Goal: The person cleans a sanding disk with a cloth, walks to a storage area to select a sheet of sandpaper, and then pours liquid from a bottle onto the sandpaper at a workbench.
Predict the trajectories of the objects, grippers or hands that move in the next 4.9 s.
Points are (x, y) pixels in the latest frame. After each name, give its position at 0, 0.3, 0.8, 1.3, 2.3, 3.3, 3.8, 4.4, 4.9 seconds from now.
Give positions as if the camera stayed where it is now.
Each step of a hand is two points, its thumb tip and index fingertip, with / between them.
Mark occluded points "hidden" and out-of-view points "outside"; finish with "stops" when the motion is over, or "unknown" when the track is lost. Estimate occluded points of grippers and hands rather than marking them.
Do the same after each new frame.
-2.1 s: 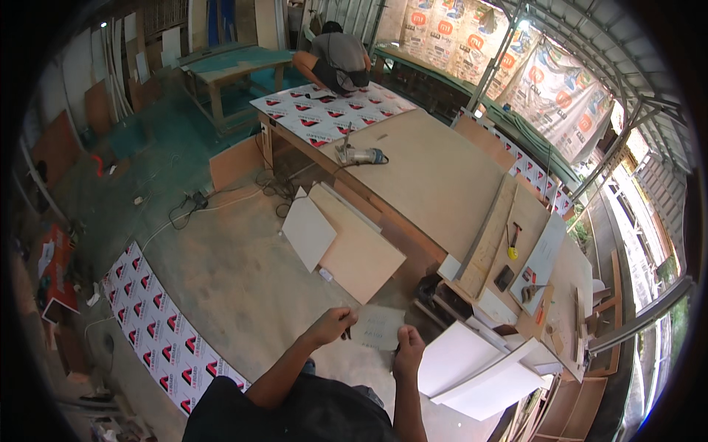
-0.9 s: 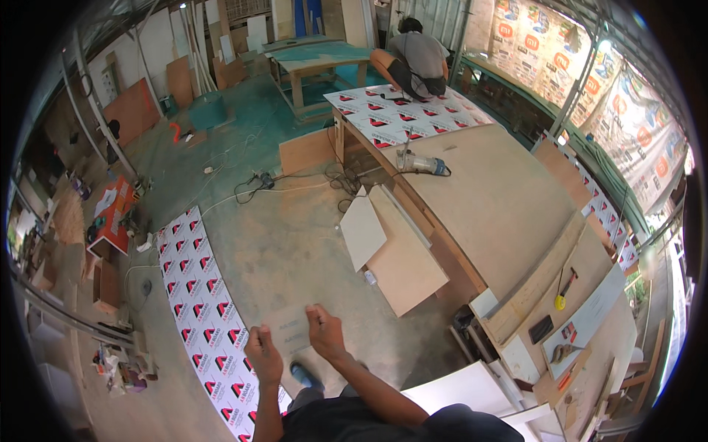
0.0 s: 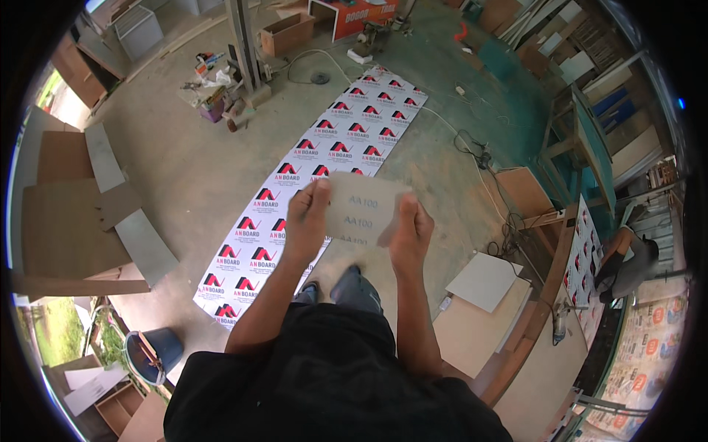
sandpaper sheet marked AA100: (362, 210) (324, 144) (242, 95) (157, 112) (139, 40) outside outside outside outside
left hand: (324, 181)/(341, 196) (290, 124)/(303, 141) (211, 96)/(227, 104) (143, 115)/(150, 121) (132, 42)/(135, 45) outside outside outside outside
right hand: (410, 198)/(394, 212) (363, 125)/(354, 145) (265, 82)/(272, 92) (168, 104)/(172, 106) (145, 36)/(147, 35) outside outside outside outside

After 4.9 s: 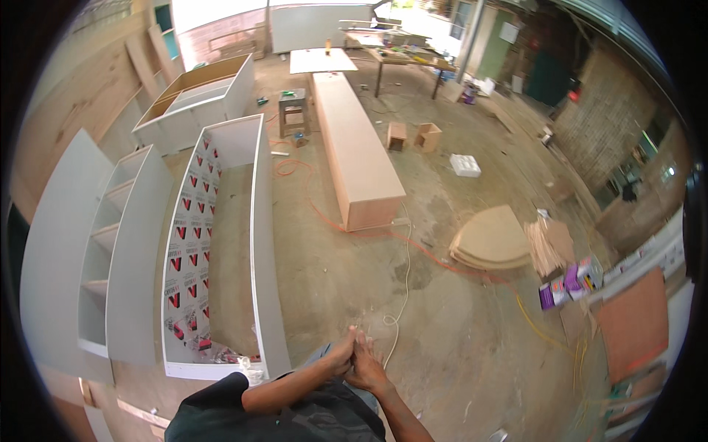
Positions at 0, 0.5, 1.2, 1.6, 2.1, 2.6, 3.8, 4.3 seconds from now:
sandpaper sheet marked AA100: (328, 346) (378, 198) (267, 194) (251, 161) (248, 113) (242, 117) (230, 90) (244, 77)
left hand: (352, 326)/(361, 336) (372, 198)/(372, 197) (260, 190)/(261, 193) (251, 157)/(249, 162) (244, 112)/(243, 115) (239, 115)/(239, 119) (226, 90)/(226, 92) (242, 76)/(241, 78)
right hand: (339, 371)/(351, 333) (426, 297)/(431, 292) (340, 162)/(341, 166) (316, 122)/(317, 124) (308, 120)/(310, 122) (293, 90)/(293, 92) (279, 75)/(279, 76) (286, 57)/(286, 59)

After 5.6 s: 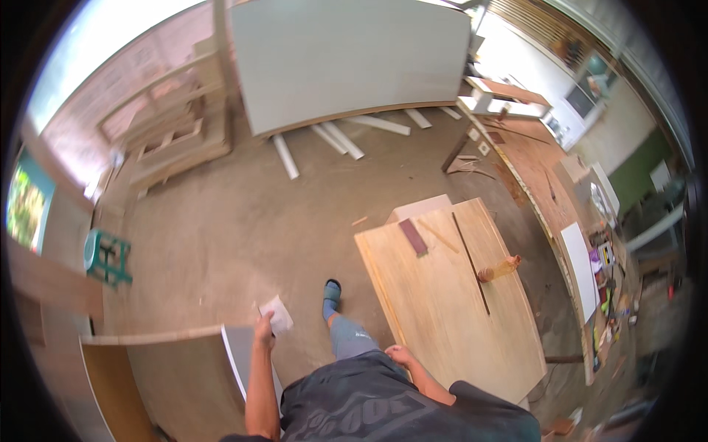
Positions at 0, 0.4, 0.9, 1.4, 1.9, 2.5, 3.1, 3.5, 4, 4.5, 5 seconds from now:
sandpaper sheet marked AA100: (277, 315) (301, 212) (346, 128) (417, 101) (484, 121) hidden hidden hidden hidden hidden (488, 123)
plastic bottle of amber liquid: (503, 113) (503, 113) (503, 113) (503, 113) (503, 113) (507, 120) (510, 122) (509, 119) (505, 123) (520, 110) (529, 120)
left hand: (269, 314)/(273, 308) (294, 205)/(301, 207) (345, 122)/(349, 128) (415, 96)/(417, 99) (484, 116)/(485, 117) (484, 129)/(483, 128) (484, 128)/(483, 129) (484, 127)/(481, 126) (483, 127)/(481, 127) (484, 128)/(483, 130) (487, 119)/(486, 121)
right hand: (386, 354)/(384, 353) (396, 261)/(394, 264) (391, 230)/(390, 234) (390, 198)/(387, 203) (497, 129)/(497, 135) (505, 116)/(506, 120) (510, 120)/(510, 123) (506, 119)/(509, 119) (506, 128)/(503, 121) (517, 113)/(519, 108) (537, 123)/(530, 124)

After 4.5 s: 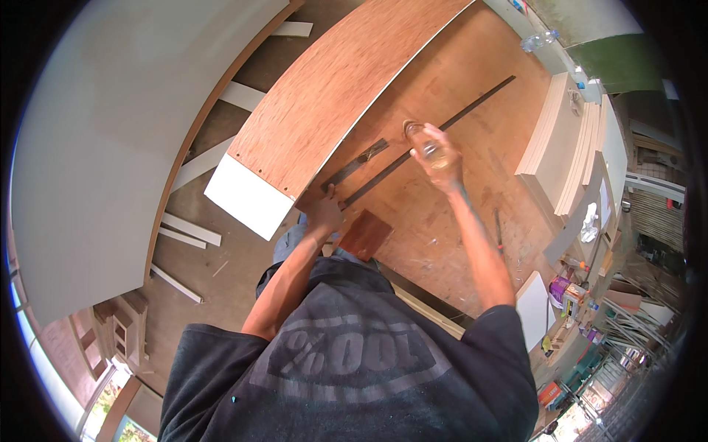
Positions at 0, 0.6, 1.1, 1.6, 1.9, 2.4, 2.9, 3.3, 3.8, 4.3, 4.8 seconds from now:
sandpaper sheet marked AA100: hidden (342, 195) (407, 227) (419, 301) (405, 342) (340, 419) outside outside outside outside outside
plastic bottle of amber liquid: (426, 145) (454, 199) (459, 279) (457, 354) (437, 407) outside outside outside outside outside outside
left hand: (339, 211)/(341, 203) (337, 185)/(339, 185) (403, 223)/(416, 216) (410, 288)/(428, 287) (402, 326)/(420, 320) (343, 414)/(364, 408) outside outside outside outside outside
right hand: (417, 152)/(425, 131) (478, 209)/(459, 201) (469, 288)/(472, 274) (450, 332)/(466, 341) (438, 386)/(449, 395) outside outside outside outside outside outside

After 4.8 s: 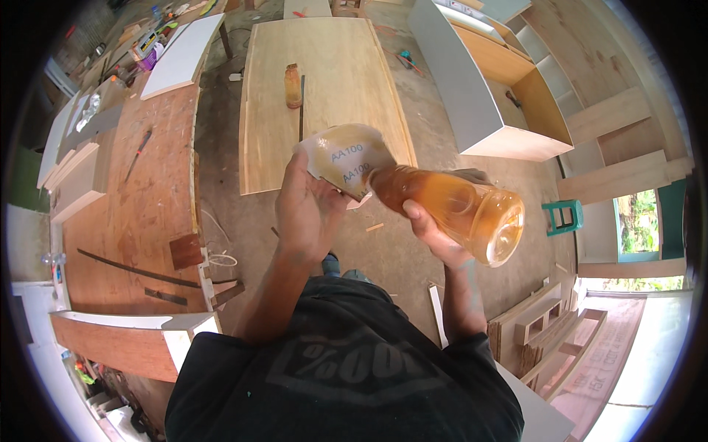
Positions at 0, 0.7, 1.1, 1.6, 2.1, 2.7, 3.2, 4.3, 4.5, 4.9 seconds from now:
sandpaper sheet marked AA100: (346, 159) (367, 166) (359, 164) (366, 178) (364, 176) (368, 195) (361, 182) (384, 194) (387, 198) (389, 199)
plastic bottle of amber liquid: (446, 208) (447, 207) (443, 205) (444, 196) (457, 204) (466, 176) (471, 229) (478, 193) (486, 168) (490, 167)
left hand: (296, 149)/(333, 137) (325, 157)/(358, 148) (321, 161)/(358, 148) (324, 174)/(355, 161) (322, 173)/(354, 163) (335, 187)/(352, 179) (310, 174)/(346, 163) (342, 185)/(367, 178) (347, 193)/(364, 189) (353, 196)/(372, 199)
right hand: (397, 217)/(422, 169) (397, 208)/(436, 166) (395, 212)/(418, 163) (397, 194)/(426, 153) (404, 205)/(433, 175) (423, 166)/(446, 157) (431, 224)/(459, 207) (448, 183)/(474, 165) (462, 161)/(490, 146) (465, 159)/(491, 144)

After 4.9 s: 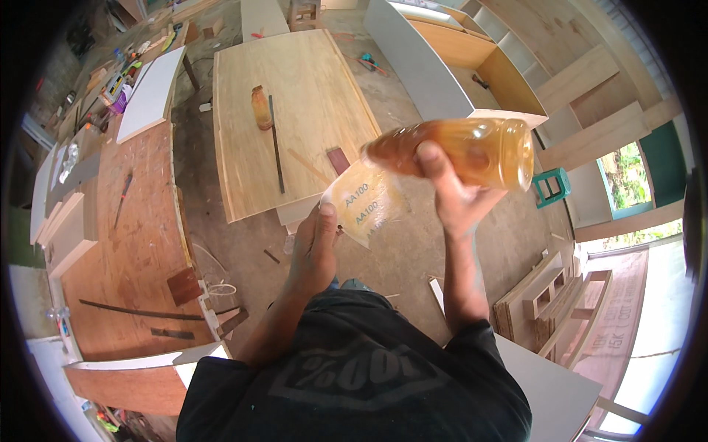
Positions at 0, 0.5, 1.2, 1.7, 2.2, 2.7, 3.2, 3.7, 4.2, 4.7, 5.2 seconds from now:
sandpaper sheet marked AA100: (363, 202) (364, 219) (346, 196) (351, 189) (352, 192) (391, 177) (479, 131) (492, 94) (491, 67) (482, 45) (460, 30)
plastic bottle of amber liquid: (450, 152) (421, 177) (423, 213) (441, 223) (455, 234) (484, 208) (532, 153) (529, 99) (512, 56) (496, 36) (476, 23)
left hand: (326, 206)/(348, 205) (324, 208)/(353, 210) (300, 188)/(338, 180) (300, 183)/(338, 177) (297, 185)/(334, 177) (345, 165)/(376, 170) (459, 115)/(466, 126) (478, 81)/(483, 92) (480, 51)/(482, 63) (475, 36)/(475, 44) (453, 23)/(454, 31)
right hand: (423, 150)/(448, 130) (384, 189)/(411, 155) (380, 235)/(394, 196) (393, 237)/(423, 195) (407, 229)/(448, 202) (451, 207)/(471, 187) (515, 145)/(523, 141) (516, 94)/(520, 93) (504, 53)/(507, 52) (490, 33)/(492, 32) (471, 22)/(474, 21)

